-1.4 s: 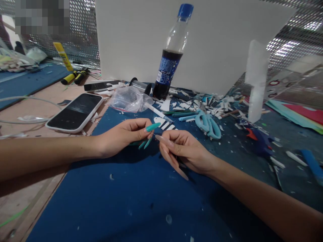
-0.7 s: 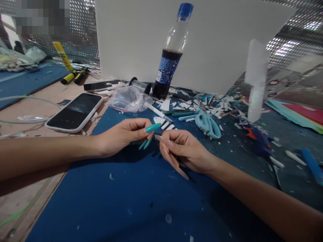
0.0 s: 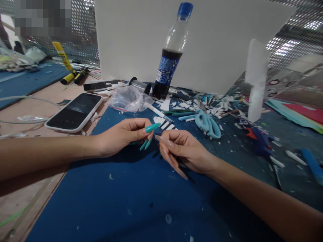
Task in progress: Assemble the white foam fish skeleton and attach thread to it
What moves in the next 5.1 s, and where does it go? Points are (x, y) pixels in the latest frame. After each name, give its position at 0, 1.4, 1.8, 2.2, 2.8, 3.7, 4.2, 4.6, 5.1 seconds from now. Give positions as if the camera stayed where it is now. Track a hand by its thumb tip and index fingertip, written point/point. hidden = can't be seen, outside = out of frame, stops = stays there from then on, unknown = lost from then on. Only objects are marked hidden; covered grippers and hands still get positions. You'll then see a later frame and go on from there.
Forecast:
thin thread with small pink beads: hidden (176, 162) (173, 164) hidden hidden (177, 171) (179, 168) (181, 171) (181, 172)
left hand: (154, 129)/(146, 139) (152, 127)/(146, 136) (149, 126)/(143, 135) (144, 128)/(140, 138) (142, 136)/(139, 146) (145, 128)/(142, 138) (147, 129)/(142, 138) (142, 119)/(139, 125) (142, 126)/(135, 126)
right hand: (162, 139)/(169, 156) (159, 135)/(163, 150) (154, 139)/(158, 151) (149, 147)/(154, 155) (151, 154)/(155, 166) (160, 135)/(161, 149) (156, 142)/(157, 151) (158, 134)/(164, 148) (157, 134)/(163, 148)

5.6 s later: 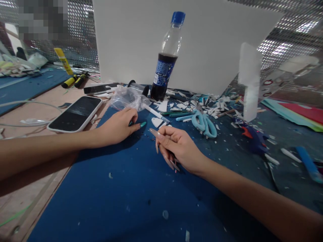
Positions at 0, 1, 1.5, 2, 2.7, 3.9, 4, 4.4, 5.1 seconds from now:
left hand: (139, 124)/(133, 123) (145, 121)/(138, 131) (150, 127)/(141, 138) (150, 128)/(143, 139) (150, 128)/(142, 141) (148, 129)/(138, 140) (148, 129)/(138, 139) (145, 129)/(137, 139) (139, 132)/(135, 141)
right hand: (153, 134)/(160, 146) (156, 132)/(161, 145) (155, 136)/(160, 149) (154, 136)/(159, 150) (152, 138)/(158, 149) (148, 141)/(156, 150) (148, 142)/(155, 150) (148, 146)/(154, 151) (166, 136)/(153, 154)

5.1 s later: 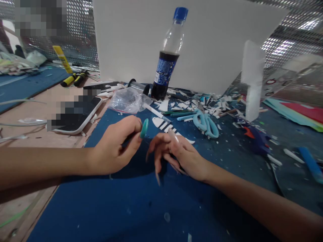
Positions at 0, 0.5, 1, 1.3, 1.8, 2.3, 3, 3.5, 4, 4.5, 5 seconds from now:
left hand: (140, 132)/(136, 142) (144, 133)/(139, 142) (142, 124)/(139, 126) (141, 126)/(138, 123) (143, 128)/(139, 129) (145, 131)/(141, 133) (143, 121)/(140, 123) (145, 119)/(137, 124) (151, 121)/(145, 128) (152, 126)/(147, 138) (152, 127)/(146, 138)
right hand: (169, 137)/(155, 155) (149, 151)/(155, 156) (155, 133)/(159, 145) (155, 133)/(160, 144) (155, 133)/(160, 145) (155, 134)/(161, 145) (156, 134)/(161, 145) (155, 134)/(161, 146) (159, 130)/(162, 143) (159, 135)/(162, 148) (157, 137)/(160, 149)

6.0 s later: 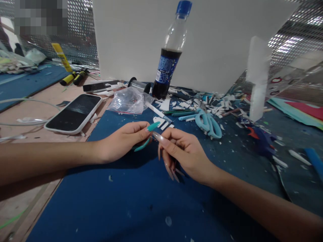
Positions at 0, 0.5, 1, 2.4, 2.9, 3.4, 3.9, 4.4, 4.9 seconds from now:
thin thread with small pink beads: (174, 171) (175, 172) (175, 170) (168, 175) stops

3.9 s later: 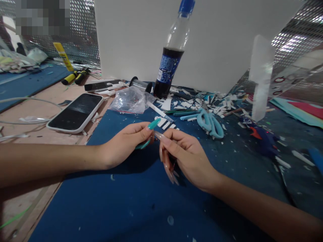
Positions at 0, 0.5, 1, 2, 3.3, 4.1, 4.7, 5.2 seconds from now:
thin thread with small pink beads: (173, 173) (173, 174) (173, 174) (173, 177) (172, 175) (177, 165) (180, 164) (174, 187)
left hand: (156, 126)/(149, 140) (158, 128)/(151, 141) (158, 127)/(149, 142) (160, 135)/(151, 148) (154, 128)/(144, 142) (151, 125)/(143, 138) (158, 134)/(147, 147) (157, 132)/(147, 144)
right hand: (160, 135)/(164, 153) (159, 135)/(164, 150) (159, 133)/(162, 148) (156, 138)/(158, 150) (161, 133)/(157, 149) (177, 125)/(161, 143) (182, 121)/(170, 140) (162, 136)/(161, 143)

